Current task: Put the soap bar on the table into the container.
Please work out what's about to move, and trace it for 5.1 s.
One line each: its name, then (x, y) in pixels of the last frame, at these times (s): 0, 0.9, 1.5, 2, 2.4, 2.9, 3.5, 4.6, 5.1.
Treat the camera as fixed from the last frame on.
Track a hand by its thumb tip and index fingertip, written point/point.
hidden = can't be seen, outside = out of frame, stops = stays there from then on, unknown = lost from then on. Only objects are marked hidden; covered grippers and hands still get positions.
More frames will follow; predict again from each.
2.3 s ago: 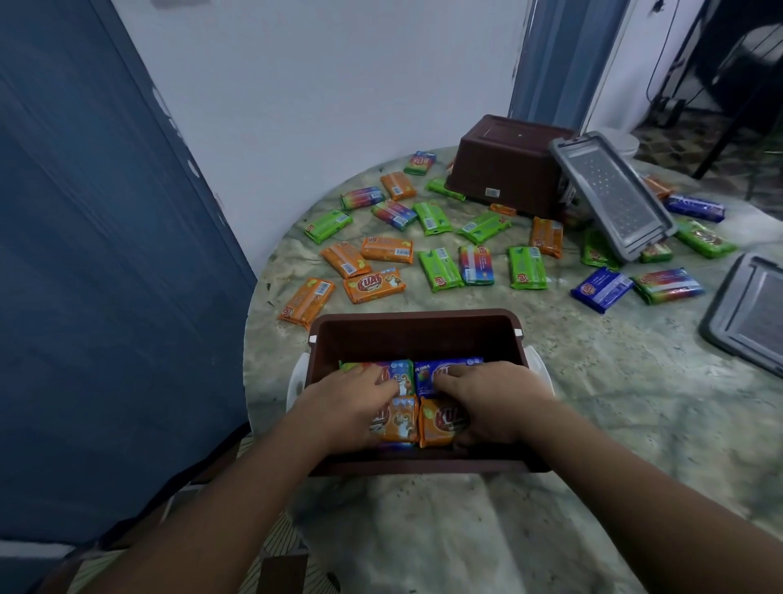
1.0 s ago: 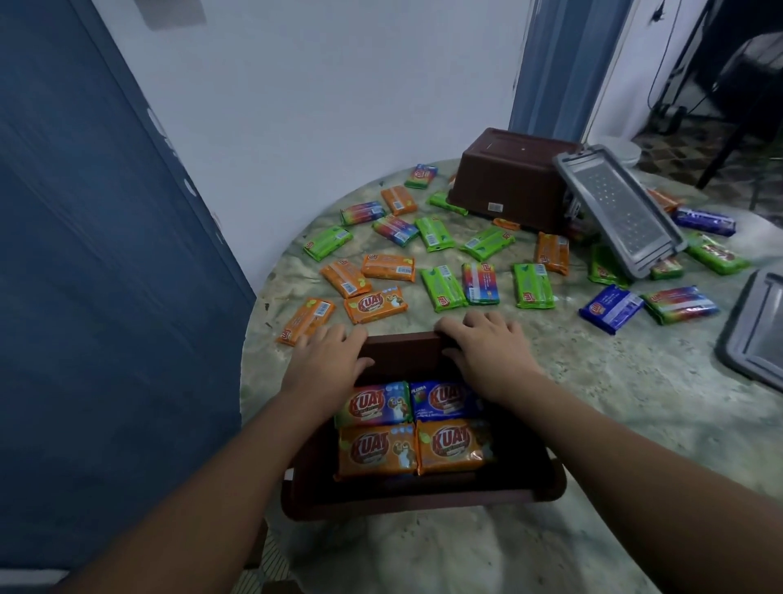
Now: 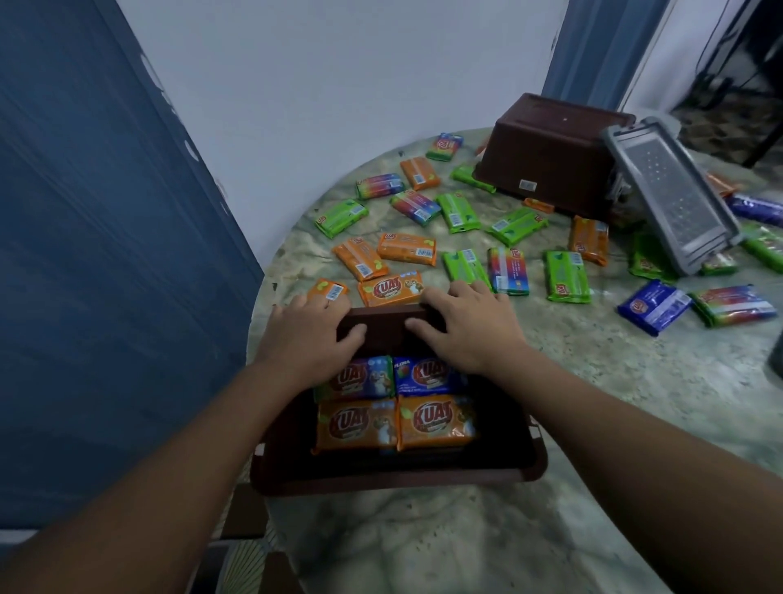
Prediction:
brown plastic container: (398, 404) (396, 400) (396, 400) (396, 400) (396, 400) (396, 400) (396, 400) (353, 331) (353, 331)
orange soap bar: (327, 293) (336, 295) (346, 245) (369, 356) (366, 367) (363, 372) (365, 372) (336, 309) (336, 309)
orange soap bar: (390, 289) (382, 294) (400, 243) (428, 363) (429, 363) (425, 369) (424, 371) (398, 323) (398, 323)
left hand: (363, 323)/(344, 318) (336, 319)/(316, 287) (361, 265)/(329, 228) (366, 384)/(365, 348) (364, 352)/(371, 325) (361, 390)/(376, 346) (371, 388)/(375, 353) (323, 268)/(322, 254) (327, 265)/(324, 252)
right hand: (410, 316)/(426, 304) (394, 319)/(391, 275) (387, 274)/(415, 234) (425, 398)/(423, 329) (425, 391)/(422, 325) (425, 389)/(412, 335) (417, 391)/(410, 341) (404, 282)/(413, 261) (404, 284)/(415, 262)

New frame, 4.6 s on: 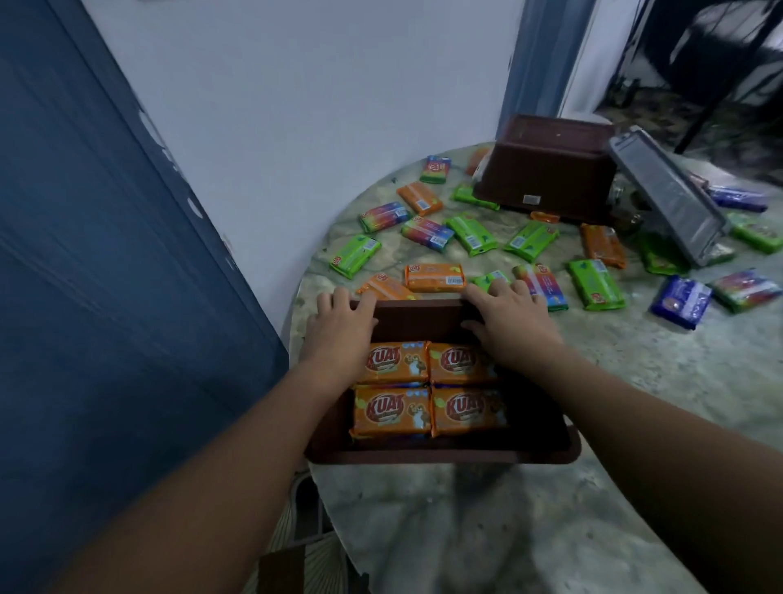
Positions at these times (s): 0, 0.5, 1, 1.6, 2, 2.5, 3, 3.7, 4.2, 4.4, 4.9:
orange soap bar: (385, 289) (385, 289) (385, 289) (403, 306) (406, 297) (399, 250) (399, 362) (395, 396) (395, 405) stops
orange soap bar: (433, 277) (433, 277) (433, 277) (423, 278) (427, 266) (448, 244) (460, 371) (452, 379) stops
left hand: (373, 317)/(366, 301) (380, 314)/(368, 299) (395, 272)/(373, 292) (387, 299)/(405, 284) (398, 313)/(398, 281) (406, 274)/(386, 238) (395, 379)/(396, 350) (413, 394)/(409, 357) (397, 436)/(404, 379) stops
right hand: (463, 318)/(466, 295) (463, 321)/(468, 296) (449, 277)/(458, 302) (439, 300)/(430, 267) (424, 293)/(446, 253) (431, 261)/(460, 237) (457, 403)/(464, 345) (457, 419)/(459, 358) (459, 422)/(461, 359) (459, 421)/(459, 356) (445, 386)/(457, 376)

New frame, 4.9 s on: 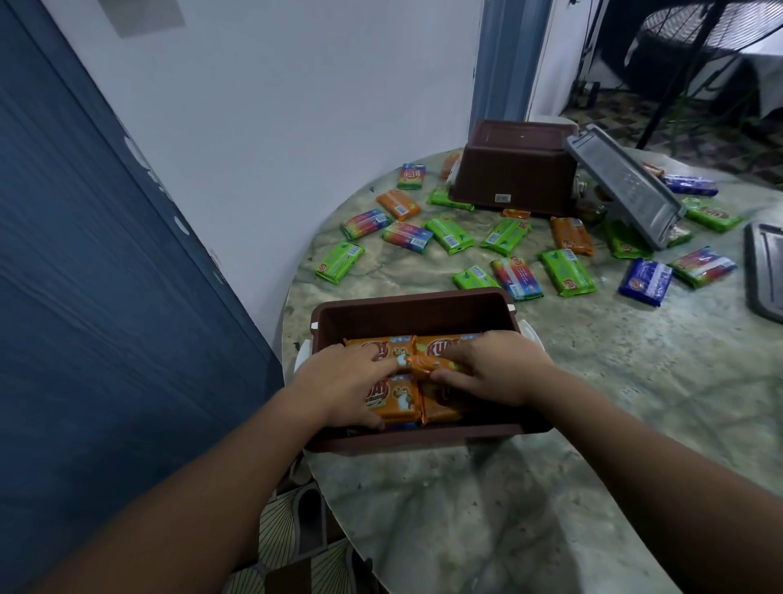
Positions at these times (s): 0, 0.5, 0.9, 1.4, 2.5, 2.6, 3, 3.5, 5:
brown plastic container: (422, 371) (422, 371) (422, 371) (422, 371) (401, 339) (399, 337) (401, 338) (396, 333) (396, 332)
orange soap bar: (388, 399) (386, 399) (386, 398) (384, 396) (360, 356) stops
orange soap bar: (438, 365) (449, 400) (448, 398) (447, 396) (429, 362) stops
green soap bar: (340, 261) (340, 261) (340, 261) (340, 261) (340, 261) (340, 261) (340, 261) (340, 261) (367, 219)
green soap bar: (476, 279) (476, 279) (476, 279) (476, 279) hidden hidden hidden hidden (438, 220)
left hand: (389, 426)/(394, 369) (397, 425)/(391, 372) (390, 427)/(393, 371) (411, 385)/(385, 340) (356, 289)/(348, 269) (356, 287)/(350, 266) (358, 287)/(352, 262) (366, 279)/(358, 276) (379, 239)/(351, 220)
right hand: (433, 372)/(444, 363) (438, 379)/(438, 364) (450, 424)/(425, 364) (428, 378)/(425, 342) (431, 282)/(432, 269) (432, 282)/(432, 268) (430, 284)/(433, 269) (415, 263)/(433, 280) (422, 234)/(450, 210)

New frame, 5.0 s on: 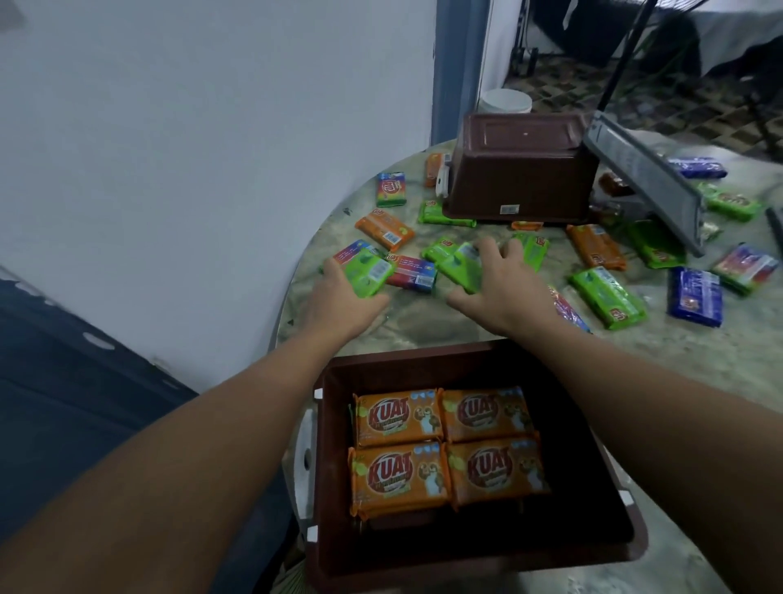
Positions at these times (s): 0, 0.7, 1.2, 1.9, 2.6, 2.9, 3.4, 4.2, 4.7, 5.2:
brown plastic container: (462, 463) (462, 463) (462, 463) (462, 463) (462, 463) (462, 463) (462, 463) (462, 463) (462, 463) (434, 417)
green soap bar: (366, 272) (410, 406) (409, 413) (406, 407) (405, 407) (405, 406) (406, 405) (405, 402) (354, 326) (354, 326)
green soap bar: (462, 266) (474, 390) (471, 392) (462, 369) (464, 390) (466, 390) (464, 358) (465, 381) (449, 358) (449, 358)
left hand: (386, 297)/(342, 273) (421, 442)/(399, 385) (424, 404)/(402, 392) (417, 440)/(417, 394) (418, 438)/(415, 396) (418, 438)/(416, 395) (417, 437)/(415, 392) (418, 435)/(416, 393) (404, 384)/(370, 340) (369, 336)/(345, 333)
right hand: (447, 289)/(475, 249) (480, 450)/(461, 362) (478, 444)/(467, 373) (481, 384)/(480, 372) (473, 435)/(457, 365) (476, 442)/(465, 369) (487, 370)/(508, 334) (469, 437)/(494, 363) (479, 385)/(502, 342) (463, 333)/(467, 313)

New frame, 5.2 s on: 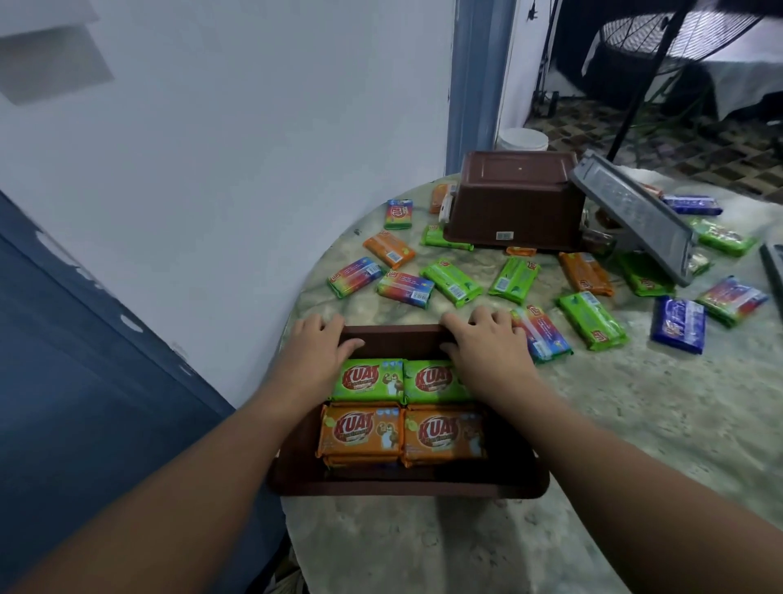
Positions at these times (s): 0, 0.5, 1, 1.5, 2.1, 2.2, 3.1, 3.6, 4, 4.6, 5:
brown plastic container: (409, 412) (383, 362) stops
rainbow soap bar: (355, 277) (355, 277) (355, 277) (362, 272) (365, 260) (366, 248) (351, 358) (342, 374) (343, 374) stops
rainbow soap bar: (405, 288) (405, 288) (405, 288) (397, 286) (399, 264) (400, 255) (408, 369) (407, 370) (405, 369) (402, 372) (404, 378)
left hand: (359, 338)/(339, 335) (349, 294)/(335, 285) (365, 251)/(353, 276) (362, 285)/(349, 262) (371, 279)/(349, 247) (374, 268)/(347, 233) (355, 383)/(353, 333) (349, 348)/(355, 341) (356, 400)/(360, 348) stops
right hand: (444, 340)/(449, 323) (419, 307)/(428, 289) (402, 265)/(423, 297) (389, 298)/(400, 267) (386, 284)/(412, 252) (385, 276)/(413, 247) (397, 398)/(408, 340) (392, 396)/(407, 338) (392, 394)/(407, 338) (403, 347)/(397, 329) (386, 393)/(393, 340)

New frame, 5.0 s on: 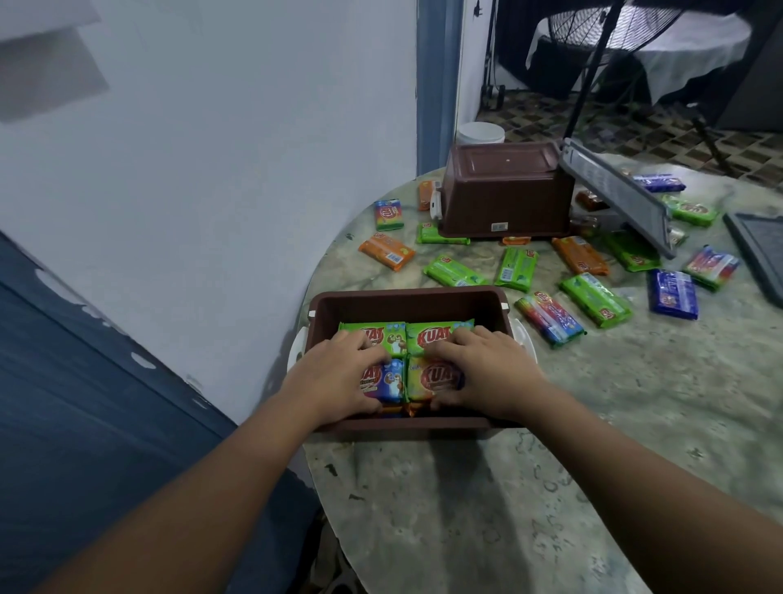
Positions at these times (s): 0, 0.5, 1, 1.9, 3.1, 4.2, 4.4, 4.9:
orange soap bar: (388, 251) (388, 251) (388, 251) (401, 265) (385, 302) (379, 330) (379, 330) (382, 341)
green soap bar: (454, 272) (454, 272) (454, 272) (443, 283) (441, 319) (436, 335) (434, 334) (432, 318)
left hand: (390, 404)/(391, 351) (403, 374)/(392, 347) (403, 258)/(398, 256) (382, 267)/(400, 238) (387, 324)/(371, 268) (376, 315)/(382, 299) (374, 314)/(379, 297) (375, 327)/(388, 308)
right hand: (428, 396)/(422, 342) (425, 367)/(426, 339) (433, 258)/(441, 256) (437, 290)/(451, 272) (429, 338)/(433, 284) (429, 352)/(432, 298) (429, 352)/(432, 297) (441, 311)/(439, 295)

